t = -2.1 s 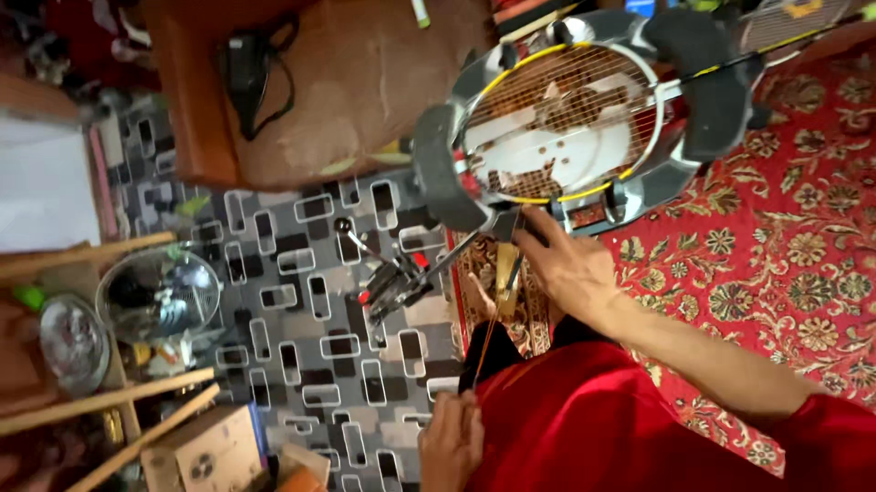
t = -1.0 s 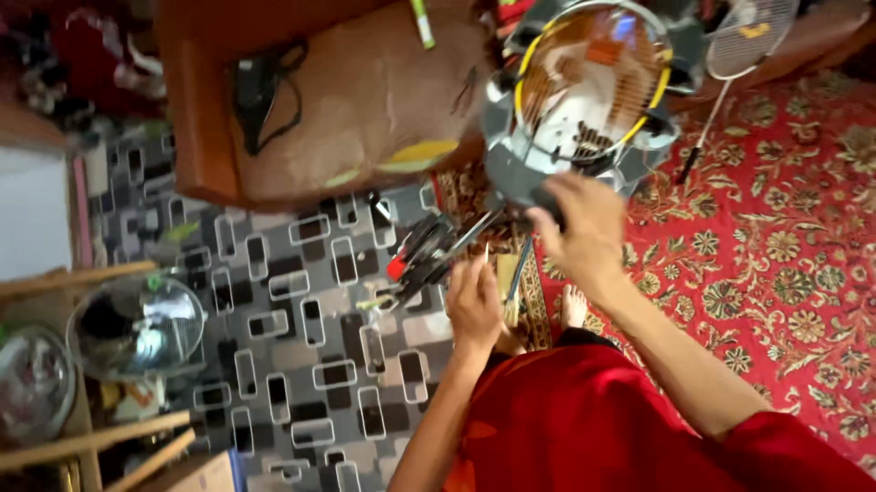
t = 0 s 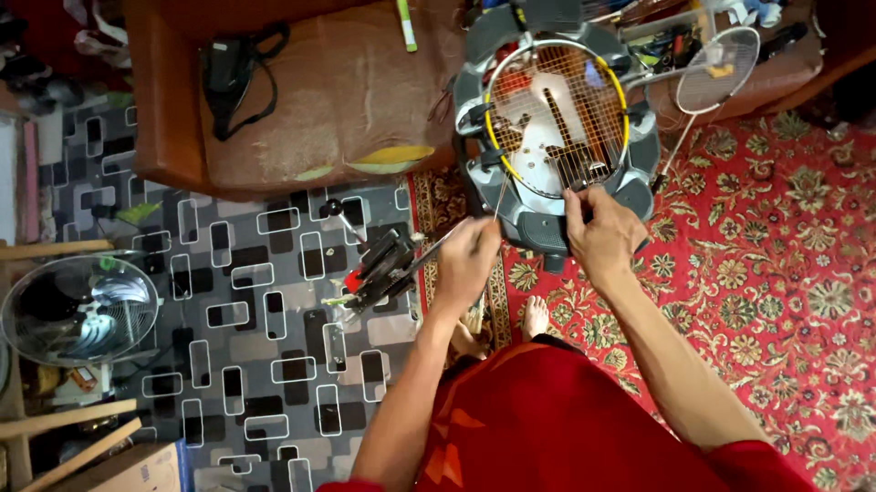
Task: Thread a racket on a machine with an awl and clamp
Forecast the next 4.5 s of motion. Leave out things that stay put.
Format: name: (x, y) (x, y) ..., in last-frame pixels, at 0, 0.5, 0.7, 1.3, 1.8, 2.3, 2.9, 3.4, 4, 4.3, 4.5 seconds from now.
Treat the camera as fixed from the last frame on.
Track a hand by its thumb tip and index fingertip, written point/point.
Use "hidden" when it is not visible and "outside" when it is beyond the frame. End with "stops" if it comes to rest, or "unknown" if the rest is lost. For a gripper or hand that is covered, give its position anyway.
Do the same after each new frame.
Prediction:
grey stringing machine turntable: (557, 131) (557, 128) (554, 125) (555, 121) (563, 123) (567, 123) (574, 122) (569, 128) (554, 126) stops
orange-handled awl: hidden hidden hidden (549, 287) (535, 204) (517, 184) hidden hidden hidden hidden (514, 216)
orange racket string: (500, 200) (482, 260) hidden hidden hidden hidden (509, 254) (505, 226) (500, 188) (497, 168) (503, 168)
left hand: (493, 230)/(493, 222) (423, 402)/(423, 387) unknown
right hand: (571, 193)/(578, 205) (589, 186)/(601, 201) (573, 191)/(583, 202) (604, 181)/(635, 151) (572, 199)/(601, 175) (570, 199)/(597, 175) (559, 200)/(576, 186) (568, 204)/(579, 189) (527, 195)/(537, 180) (558, 185)/(566, 175) (574, 181)/(582, 173)

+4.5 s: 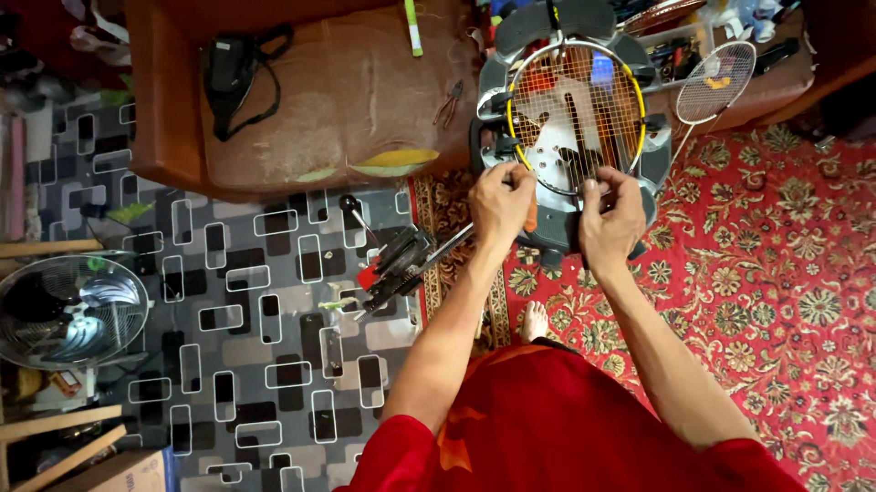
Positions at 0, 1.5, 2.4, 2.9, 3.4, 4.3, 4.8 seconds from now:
orange-handled awl: (530, 215) hidden hidden hidden hidden (572, 213) (577, 215)
orange racket string: (520, 167) (466, 245) (466, 246) (464, 239) (463, 254) hidden hidden
left hand: (533, 180)/(524, 169) (408, 405)/(404, 390) (405, 414)/(402, 400) (395, 427)/(392, 411) (416, 443)/(416, 433) (584, 185)/(588, 192) (577, 191)/(590, 194)
right hand: (592, 180)/(600, 172) (591, 184)/(598, 175) (594, 183)/(606, 170) (594, 185)/(605, 171) (577, 197)/(590, 179) (609, 191)/(635, 170) (610, 190)/(635, 171)

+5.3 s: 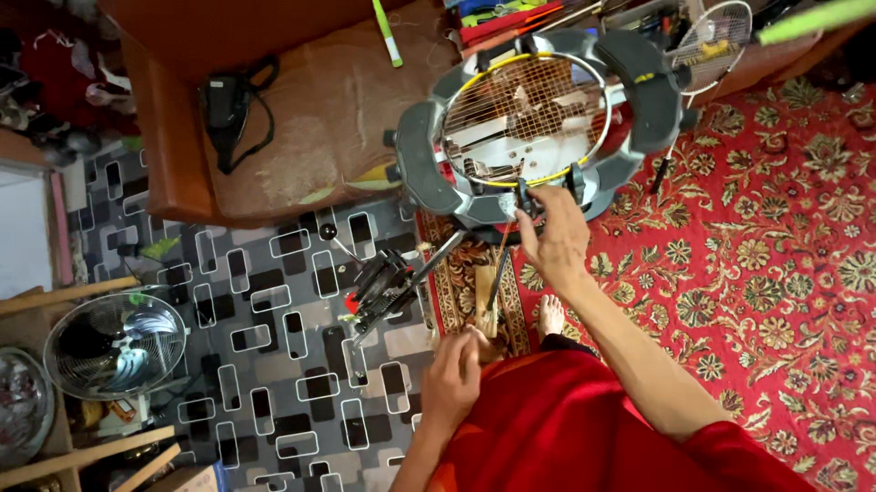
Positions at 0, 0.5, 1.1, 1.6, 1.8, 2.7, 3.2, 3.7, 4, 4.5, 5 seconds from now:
orange-handled awl: hidden hidden hidden (414, 448) (425, 419) (497, 238) (499, 205) (488, 194) (499, 179) hidden hidden
orange racket string: (500, 256) (465, 311) (477, 296) (486, 264) hidden hidden hidden hidden hidden hidden hidden
left hand: (471, 352)/(472, 338) (428, 423)/(425, 412) (407, 486)/(410, 479) (404, 429)/(412, 436) (407, 399)/(414, 413) (506, 203)/(502, 202) (507, 175)/(512, 191) (504, 169)/(506, 186) (506, 160)/(508, 179) (499, 218)/(499, 205) (515, 180)/(518, 190)
right hand: (519, 206)/(532, 189) (501, 203)/(506, 193) (506, 203)/(511, 192) (513, 206)/(523, 191) (535, 204)/(548, 189) (607, 146)/(624, 133) (625, 124)/(642, 108) (619, 130)/(638, 113) (619, 130)/(637, 113) (621, 134)/(635, 119) (616, 140)/(632, 127)

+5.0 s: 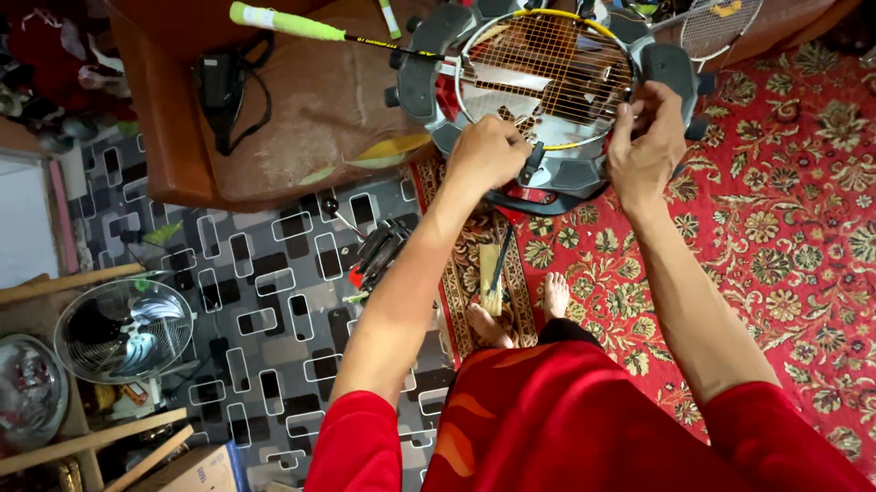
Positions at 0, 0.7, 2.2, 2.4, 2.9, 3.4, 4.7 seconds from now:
orange-handled awl: hidden (508, 187) (506, 173) (499, 162) (502, 172) (506, 159) hidden
left hand: (524, 147)/(527, 158) (522, 154)/(519, 163) (521, 148)/(527, 158) (507, 140)/(513, 142) (517, 147)/(524, 159) (520, 137)/(525, 148) unknown

